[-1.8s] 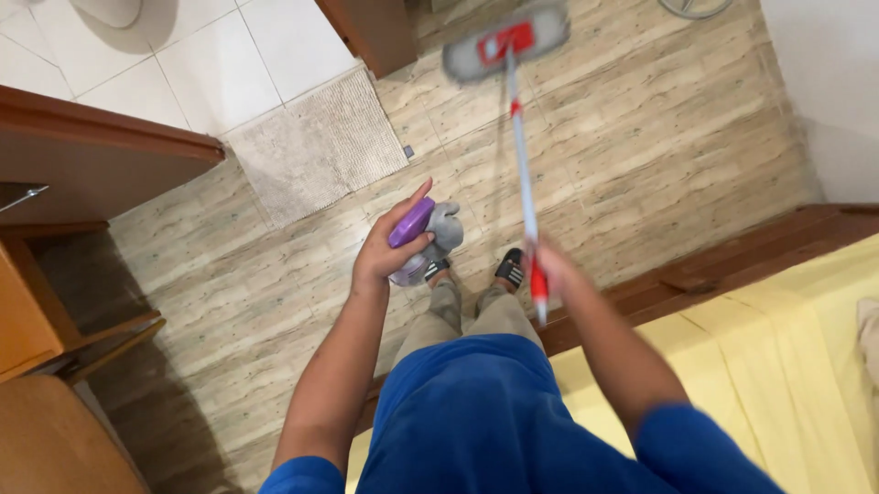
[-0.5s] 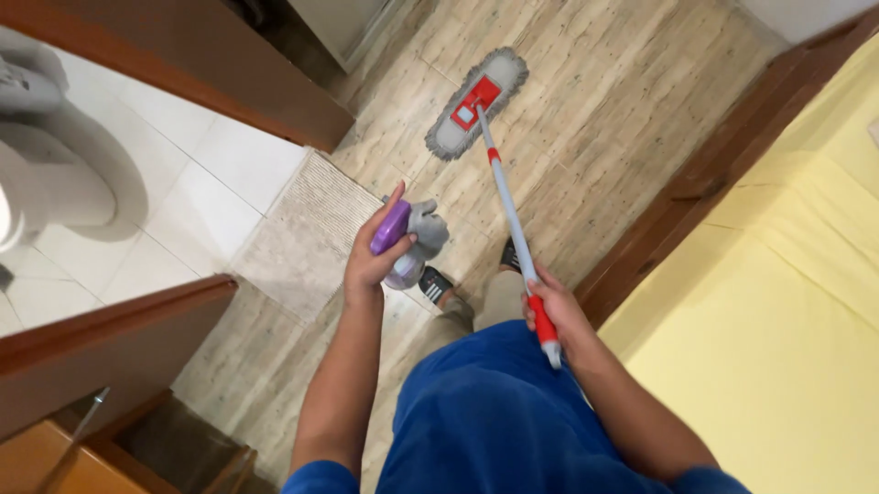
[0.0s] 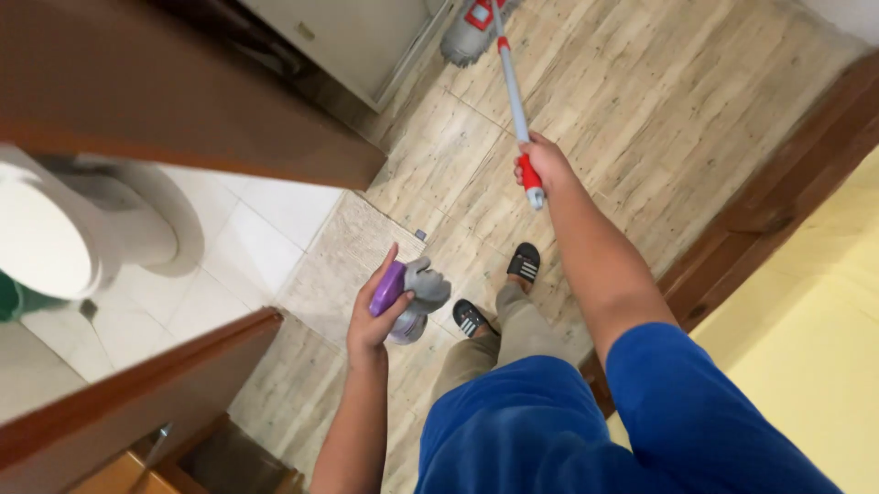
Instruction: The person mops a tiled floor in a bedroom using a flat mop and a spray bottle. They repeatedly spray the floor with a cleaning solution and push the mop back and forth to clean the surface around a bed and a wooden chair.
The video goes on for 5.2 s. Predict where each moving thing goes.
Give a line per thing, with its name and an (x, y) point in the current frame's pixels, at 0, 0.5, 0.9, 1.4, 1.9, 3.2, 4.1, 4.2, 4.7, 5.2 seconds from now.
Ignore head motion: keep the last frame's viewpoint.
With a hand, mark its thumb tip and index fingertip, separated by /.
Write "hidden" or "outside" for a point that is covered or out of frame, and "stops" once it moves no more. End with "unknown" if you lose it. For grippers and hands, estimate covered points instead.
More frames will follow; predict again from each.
red and grey flat mop: (507, 60) (549, 153) (558, 127) (566, 172) (632, 68) (705, 6) (765, 68) (794, 51) (739, 172) (809, 118)
spray bottle with purple head: (396, 299) (415, 224) (398, 238) (378, 221) (396, 175) (405, 103) (502, 107) (498, 112) (598, 104) (572, 129)
grey cloth: (427, 285) (450, 221) (434, 239) (416, 226) (434, 181) (442, 114) (536, 123) (531, 128) (627, 127) (604, 147)
left hand: (417, 296)/(397, 249) (436, 231)/(430, 177) (425, 247)/(427, 192) (402, 230)/(407, 175) (418, 183)/(422, 130) (425, 118)/(437, 62) (528, 132)/(552, 70) (522, 137)/(544, 75) (607, 127)/(644, 71) (590, 146)/(618, 86)
right hand: (520, 146)/(528, 134) (543, 285)/(545, 274) (527, 230)/(533, 221) (526, 281)/(528, 270) (585, 160)/(579, 159) (627, 103)/(620, 104) (688, 158)/(690, 154) (711, 140)/(713, 141) (635, 276)/(639, 272) (708, 211)/(713, 209)

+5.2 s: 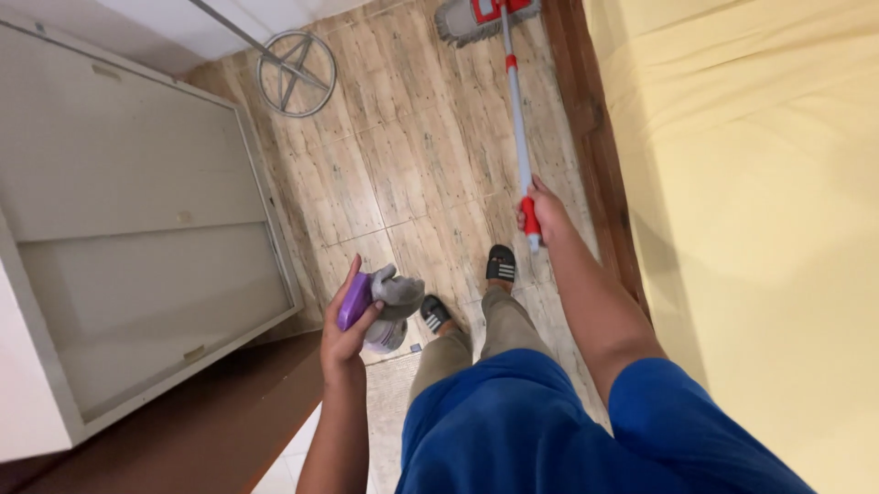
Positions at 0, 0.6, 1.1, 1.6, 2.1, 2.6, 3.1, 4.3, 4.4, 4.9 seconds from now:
red and grey flat mop: (512, 78) (515, 189) (536, 209) (562, 260) (594, 335) (573, 274) (565, 421) (559, 429) (556, 428) (551, 445)
spray bottle with purple head: (365, 310) (374, 368) (398, 408) (481, 482) outside outside outside outside outside outside
grey cloth: (397, 292) (409, 358) (426, 395) (514, 469) (532, 489) outside outside outside outside outside
left hand: (388, 303)/(361, 256) (402, 368)/(384, 320) (418, 407)/(405, 366) (504, 478)/(488, 439) outside/(508, 463) outside/(501, 487) outside (405, 492)/(369, 479) (403, 490)/(366, 479) outside/(370, 488)
right hand: (530, 188)/(535, 176) (524, 297)/(527, 285) (549, 324)/(550, 312) (579, 356)/(571, 345) (632, 463)/(624, 442) (596, 367)/(593, 352) outside outside outside outside

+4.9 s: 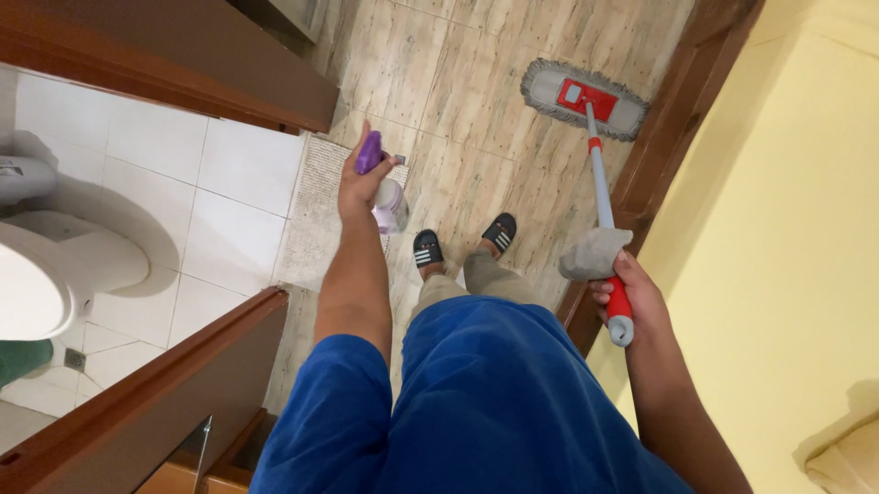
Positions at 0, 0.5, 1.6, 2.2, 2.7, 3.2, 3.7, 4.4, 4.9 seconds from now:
red and grey flat mop: (597, 156) (592, 158) (611, 158) (680, 88) (599, 240) (590, 272) (595, 305) (553, 384) (555, 333)
spray bottle with purple head: (382, 187) (393, 190) (479, 255) (475, 264) (428, 334) (398, 347) (423, 403) (448, 427) (431, 437)
grey cloth: (593, 254) (575, 246) (516, 232) (507, 243) (460, 316) (421, 329) (441, 382) (476, 409) (464, 420)
left hand: (394, 163)/(363, 122) (414, 171)/(393, 127) (500, 267)/(515, 218) (492, 272)/(494, 224) (447, 342)/(455, 300) (407, 361)/(421, 323) (427, 417)/(444, 382) (468, 436)/(473, 396) (458, 443)/(455, 402)
right hand: (616, 259)/(606, 253) (596, 252)/(590, 250) (580, 258)/(589, 247) (633, 198)/(636, 188) (558, 337)/(563, 325) (542, 371)/(546, 355) (560, 393)/(558, 381) outside/(540, 474) (525, 421)/(515, 420)

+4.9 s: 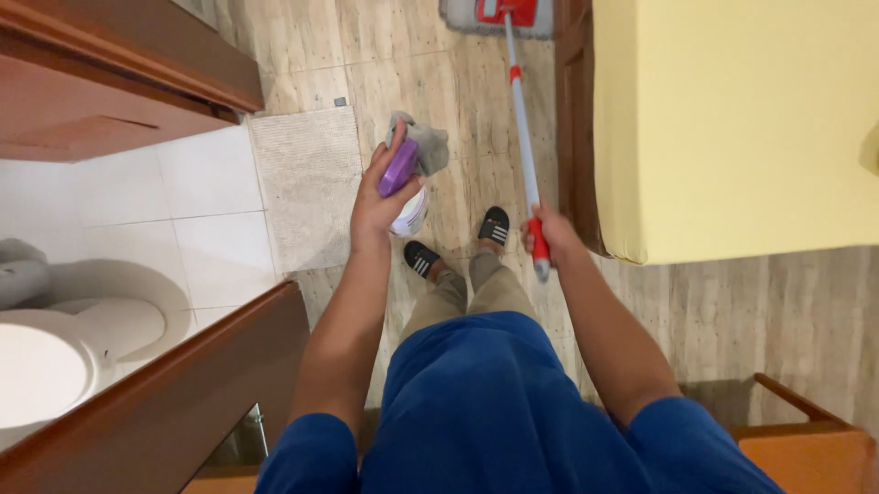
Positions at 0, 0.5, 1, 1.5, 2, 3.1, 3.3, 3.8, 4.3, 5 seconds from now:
red and grey flat mop: (518, 89) (500, 139) outside (395, 12) (326, 13) (314, 71) (344, 87) (440, 147) (430, 119) (460, 176)
spray bottle with purple head: (402, 185) (396, 186) (344, 170) (328, 164) (306, 205) (292, 262) (286, 264) (333, 263) (368, 308) (443, 390)
grey cloth: (427, 145) (421, 152) (356, 126) (338, 121) (303, 163) (288, 221) (282, 222) (346, 224) (379, 268) (451, 348)
left hand: (435, 179)/(406, 127) (426, 186)/(399, 140) (371, 162)/(333, 121) (355, 154)/(314, 118) (325, 190)/(280, 169) (311, 250)/(267, 229) (306, 254)/(262, 228) (357, 256)/(321, 221) (392, 296)/(356, 264) (460, 375)/(423, 351)
right hand: (535, 207)/(527, 217) (533, 257)/(535, 243) (455, 55)/(461, 49) (460, 138)/(463, 132) (401, 116)/(403, 103) (399, 153)/(404, 136) (431, 174)/(436, 155) (502, 264)/(508, 242) (470, 220)/(475, 201) (507, 254)/(506, 239)

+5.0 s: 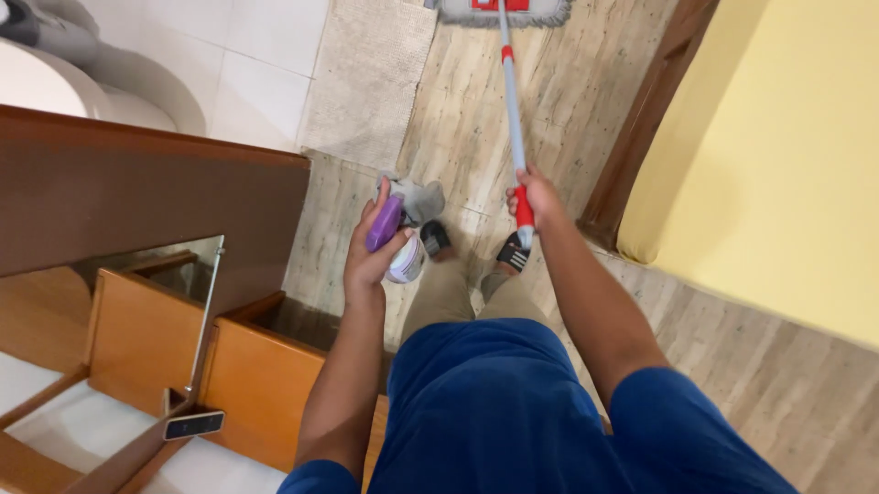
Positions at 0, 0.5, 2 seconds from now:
red and grey flat mop: (510, 70) (492, 190) (559, 132)
spray bottle with purple head: (391, 237) (366, 254) (366, 282)
grey cloth: (419, 200) (392, 220) (399, 254)
left hand: (416, 232)/(391, 189) (389, 251)/(367, 200) (387, 279)/(373, 225)
right hand: (518, 174)/(524, 165) (496, 320)/(508, 301) (545, 229)/(548, 220)

